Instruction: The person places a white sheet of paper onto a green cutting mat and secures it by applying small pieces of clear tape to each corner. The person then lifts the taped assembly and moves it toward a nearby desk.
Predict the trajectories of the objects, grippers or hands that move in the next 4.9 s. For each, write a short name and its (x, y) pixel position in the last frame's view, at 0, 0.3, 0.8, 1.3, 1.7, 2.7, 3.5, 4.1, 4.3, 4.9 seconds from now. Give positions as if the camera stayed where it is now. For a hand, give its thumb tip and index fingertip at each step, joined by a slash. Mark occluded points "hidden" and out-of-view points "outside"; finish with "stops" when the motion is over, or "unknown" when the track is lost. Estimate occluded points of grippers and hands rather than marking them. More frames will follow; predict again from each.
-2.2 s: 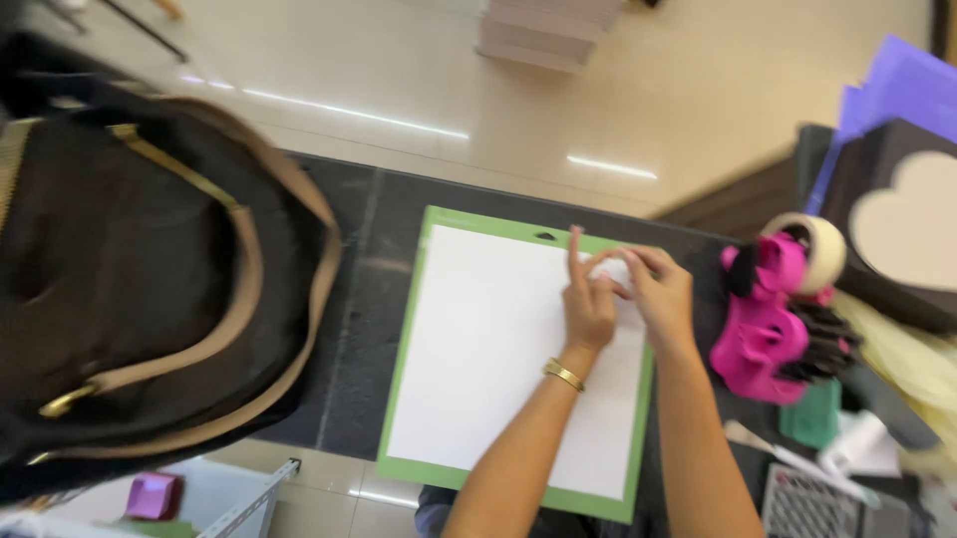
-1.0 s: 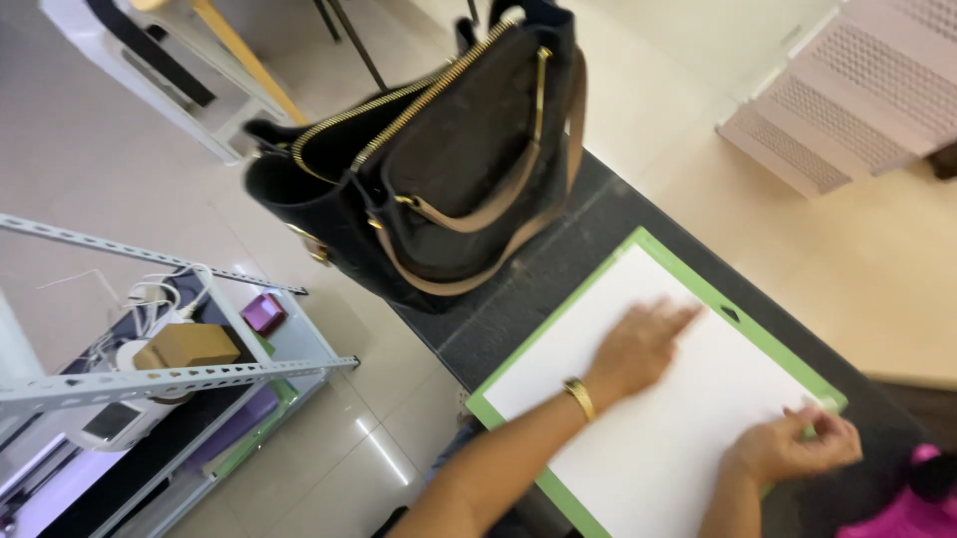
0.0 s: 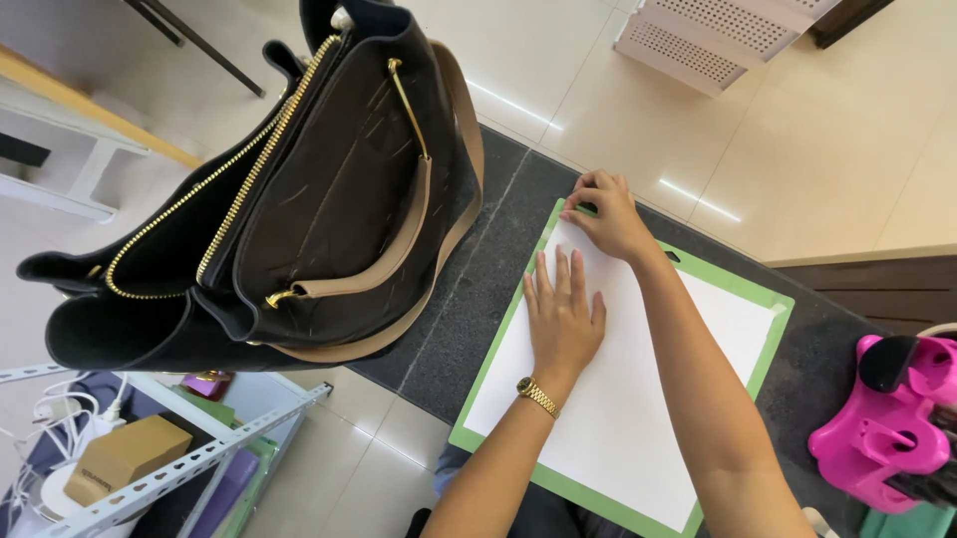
green cutting mat with white paper: (624, 371) (624, 371) (624, 371) (624, 371) (624, 371) (624, 371) (616, 331) (621, 320) stops
small piece of tape: (570, 212) (569, 212) (565, 213) (575, 212) (575, 212) (575, 212) (546, 183) (539, 177) stops
small piece of tape: hidden hidden hidden (609, 316) (637, 354) (741, 522) (691, 501) (694, 480) stops
left hand: (597, 293)/(576, 249) (597, 294)/(578, 249) (600, 295)/(579, 254) (546, 338)/(589, 289) (618, 363)/(622, 342) (672, 466)/(670, 409) (675, 454)/(686, 408) (698, 459)/(711, 409) (697, 459)/(712, 410) (705, 477)/(693, 401)
right hand: (565, 218)/(568, 213) (562, 217)/(567, 212) (563, 212)/(582, 177) (620, 310)/(607, 286) (635, 351)/(640, 353) (734, 526)/(734, 522) (688, 503)/(687, 498) (687, 486)/(691, 480) (689, 484)/(697, 482) (700, 514)/(739, 503)

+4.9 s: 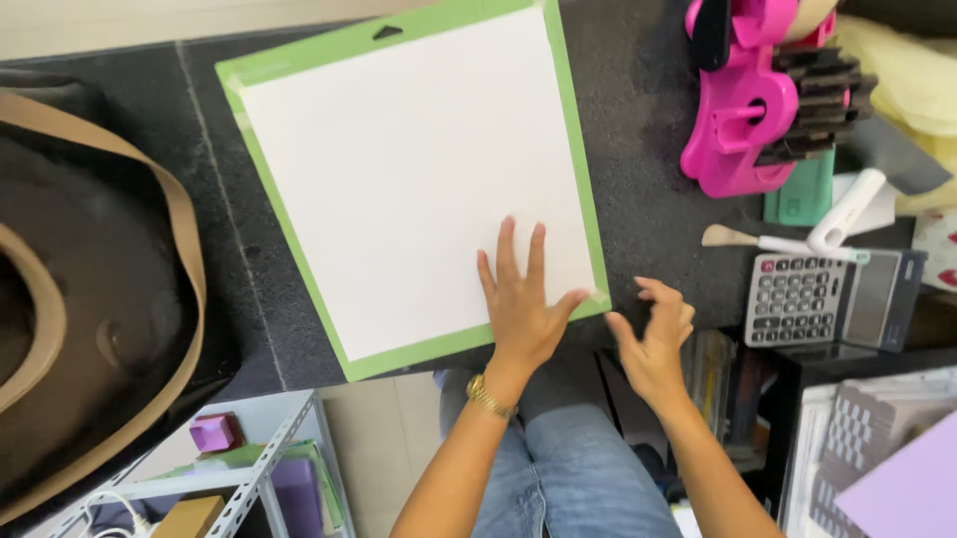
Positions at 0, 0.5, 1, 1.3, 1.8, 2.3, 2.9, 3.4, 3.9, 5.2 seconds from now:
green cutting mat with white paper: (426, 187) (426, 187) (426, 187) (426, 187) (426, 187) (471, 196) (519, 422) outside outside outside
small piece of tape: (236, 85) (236, 85) (236, 85) (237, 87) (238, 91) (239, 95) (325, 339) (419, 459) outside outside
small piece of tape: (597, 296) (597, 296) (597, 296) (597, 296) (597, 296) (631, 297) (660, 490) outside outside outside
small piece of tape: hidden (514, 300) (400, 360) (352, 376) (359, 351) (392, 452) outside outside outside hidden
left hand: (580, 296)/(536, 229) (413, 358)/(525, 285) (354, 415)/(343, 317) (351, 325)/(356, 281) (365, 317)/(368, 273) (381, 335)/(379, 285) (429, 530)/(419, 481) outside outside outside
right hand: (612, 315)/(642, 282) (517, 304)/(513, 291) (402, 366)/(408, 375) (355, 381)/(368, 380) (358, 351)/(373, 364) (397, 354)/(422, 362) (496, 509)/(524, 482) outside outside outside

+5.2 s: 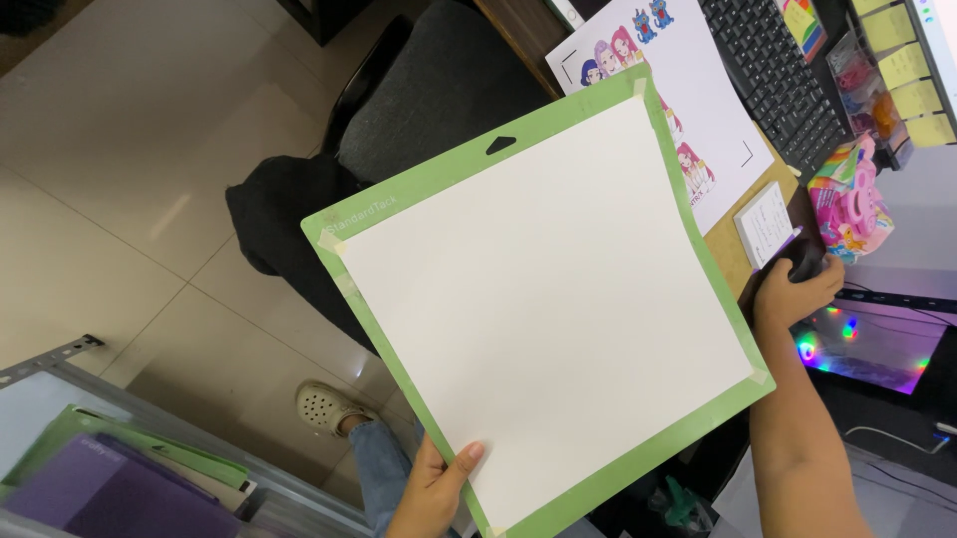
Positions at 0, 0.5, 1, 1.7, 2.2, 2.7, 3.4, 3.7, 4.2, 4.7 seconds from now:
green cutting mat with white paper: (546, 306) (548, 311) (559, 301) stops
small piece of tape: (332, 242) (332, 255) (334, 263) (336, 266) (341, 269) (343, 268) (341, 274) stops
small piece of tape: (760, 377) (759, 382) (767, 396) (768, 404) stops

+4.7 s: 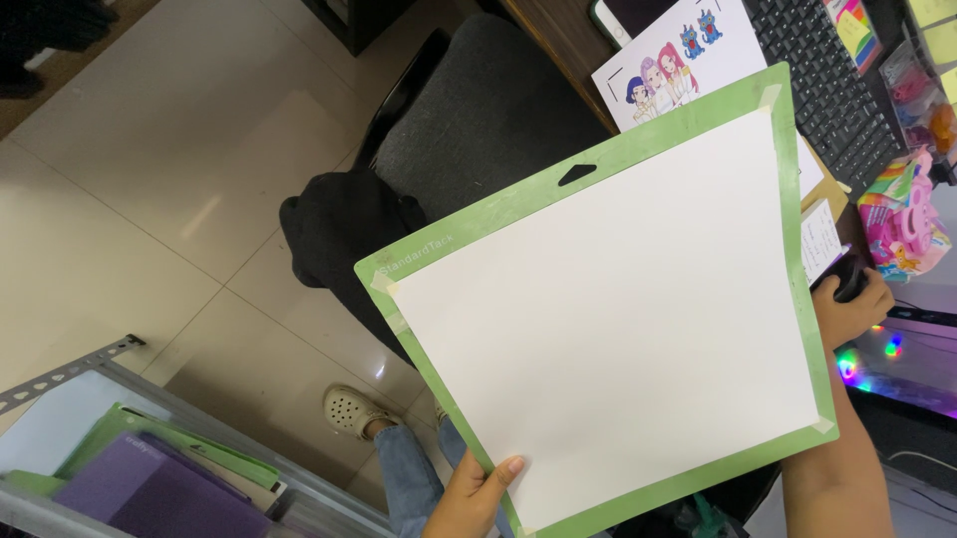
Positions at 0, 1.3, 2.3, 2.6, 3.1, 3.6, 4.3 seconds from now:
green cutting mat with white paper: (609, 314) (612, 315) (610, 316) (610, 317) (611, 319) (603, 314) (572, 334)
small piece of tape: (383, 282) (383, 286) (385, 289) (385, 290) (386, 290) (377, 281) (359, 270)
small piece of tape: (822, 426) (825, 427) (824, 427) (822, 426) (821, 428) (814, 421) (791, 432)
left hand: (515, 455)/(499, 410) (516, 456)/(499, 413) (516, 456)/(499, 415) (516, 455)/(496, 414) (516, 456)/(499, 415) (511, 454)/(496, 410) (488, 478)/(474, 429)
right hand: (840, 281)/(867, 266) (839, 280)/(867, 264) (841, 279)/(869, 265) (839, 277)/(868, 263) (838, 278)/(867, 264) (837, 279)/(863, 264) (864, 253)/(918, 230)

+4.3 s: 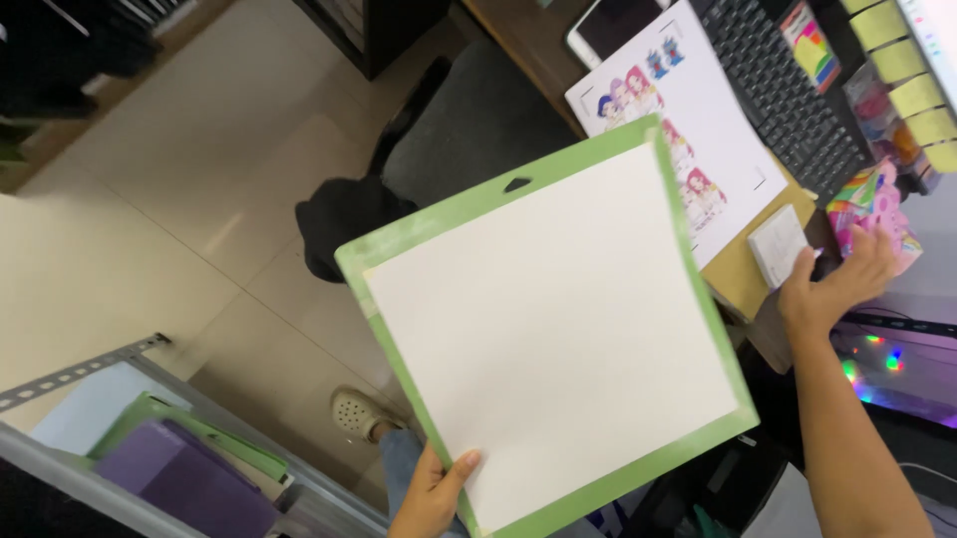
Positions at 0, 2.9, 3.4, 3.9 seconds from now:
green cutting mat with white paper: (550, 329) hidden outside hidden
left hand: (470, 456)/(460, 415) outside outside (71, 277)/(116, 317)

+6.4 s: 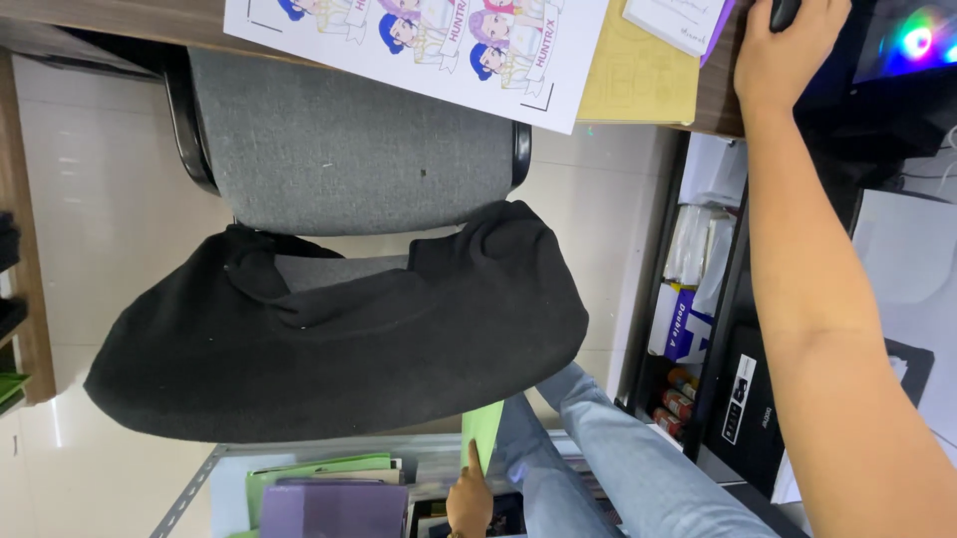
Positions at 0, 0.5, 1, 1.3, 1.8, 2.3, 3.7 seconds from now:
green cutting mat with white paper: (480, 430) (539, 409) (490, 369) (499, 282) (492, 296) (503, 297) (504, 302)
small piece of tape: hidden hidden hidden (845, 197) (788, 212) stops
small piece of tape: hidden hidden hidden (205, 446) (235, 412) (248, 399) (254, 402)
left hand: (475, 485)/(470, 438) (494, 478)/(511, 430) (488, 512)/(456, 439) (482, 455)/(470, 431) (475, 439)/(460, 402) (481, 435)/(467, 398) (486, 435)/(467, 394)

